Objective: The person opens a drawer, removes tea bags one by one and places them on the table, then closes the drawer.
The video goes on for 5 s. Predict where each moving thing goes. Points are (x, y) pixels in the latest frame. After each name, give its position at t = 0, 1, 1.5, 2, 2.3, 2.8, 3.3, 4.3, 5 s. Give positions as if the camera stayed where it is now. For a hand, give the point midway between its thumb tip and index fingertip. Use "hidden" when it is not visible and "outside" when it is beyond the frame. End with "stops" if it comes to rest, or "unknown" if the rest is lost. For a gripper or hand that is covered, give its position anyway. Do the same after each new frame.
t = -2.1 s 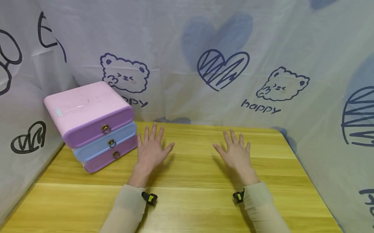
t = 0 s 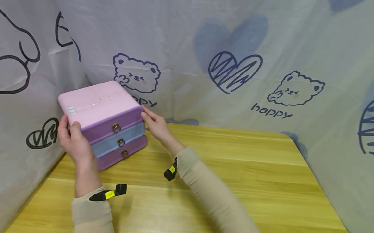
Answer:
pink three-drawer storage box: (105, 121) (136, 125) (166, 124) (198, 121) (205, 119) (207, 118) (209, 115) stops
purple drawer with ring pull: (113, 126) (138, 133) (167, 132) (198, 129) (204, 127) stops
left hand: (75, 118) (104, 115) (135, 113) (170, 108) (177, 106) (178, 106) (174, 110) (201, 143) (202, 130)
right hand: (144, 109) (169, 118) (196, 120) (226, 123) (232, 122) (232, 122) (233, 122) (228, 127) (225, 130)

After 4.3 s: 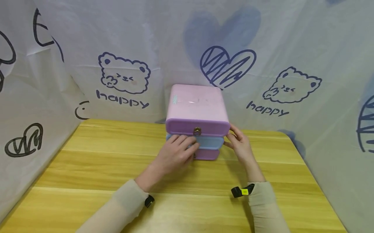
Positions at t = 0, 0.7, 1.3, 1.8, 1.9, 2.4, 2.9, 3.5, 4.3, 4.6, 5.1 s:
purple drawer with ring pull: (198, 128) (198, 128) (198, 128) (198, 128) (198, 127) (198, 130) (198, 134) (198, 140) (199, 147) stops
left hand: (195, 145) (195, 131) (196, 132) (197, 133) (198, 133) (197, 136) (198, 141) (198, 150) (200, 165) stops

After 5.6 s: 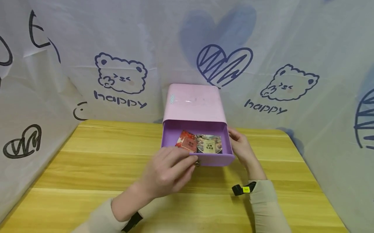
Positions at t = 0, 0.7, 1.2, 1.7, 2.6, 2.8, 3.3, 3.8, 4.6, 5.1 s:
red tea bag packet: (186, 142) (186, 142) (186, 142) (187, 143) (184, 144) (183, 144) (182, 142) (179, 141) (179, 131) (178, 130)
left hand: (193, 159) (191, 134) (192, 141) (187, 142) (181, 141) (182, 140) (185, 137) (182, 132) (179, 123) (177, 117)

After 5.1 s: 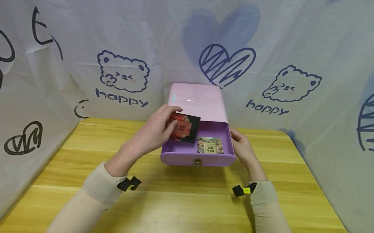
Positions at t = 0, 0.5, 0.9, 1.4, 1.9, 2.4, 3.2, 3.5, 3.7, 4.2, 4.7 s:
red tea bag packet: (184, 127) (174, 121) (160, 117) (143, 116) (132, 122) (130, 126) (125, 129) (126, 129) (126, 129) (128, 130) (129, 130)
left hand: (179, 116) (168, 114) (154, 112) (137, 111) (128, 112) (130, 119) (130, 122) stops

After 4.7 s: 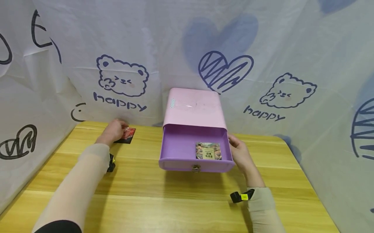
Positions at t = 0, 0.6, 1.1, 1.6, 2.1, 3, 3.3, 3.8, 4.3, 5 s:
left hand: (127, 128) (128, 127) (133, 119) (141, 116) (158, 118) (196, 144) (197, 151) (201, 153) (201, 154) (198, 153)

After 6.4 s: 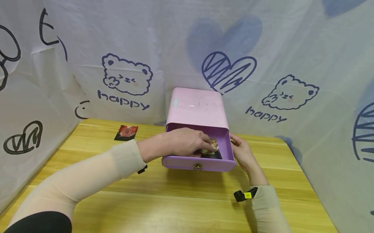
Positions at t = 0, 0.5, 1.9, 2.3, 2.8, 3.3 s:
yellow-green tea bag packet: (211, 148) (208, 146) (192, 135) (184, 134) (168, 131) (150, 122)
left hand: (206, 151) (204, 147) (184, 135) (176, 137) (162, 134) (147, 125)

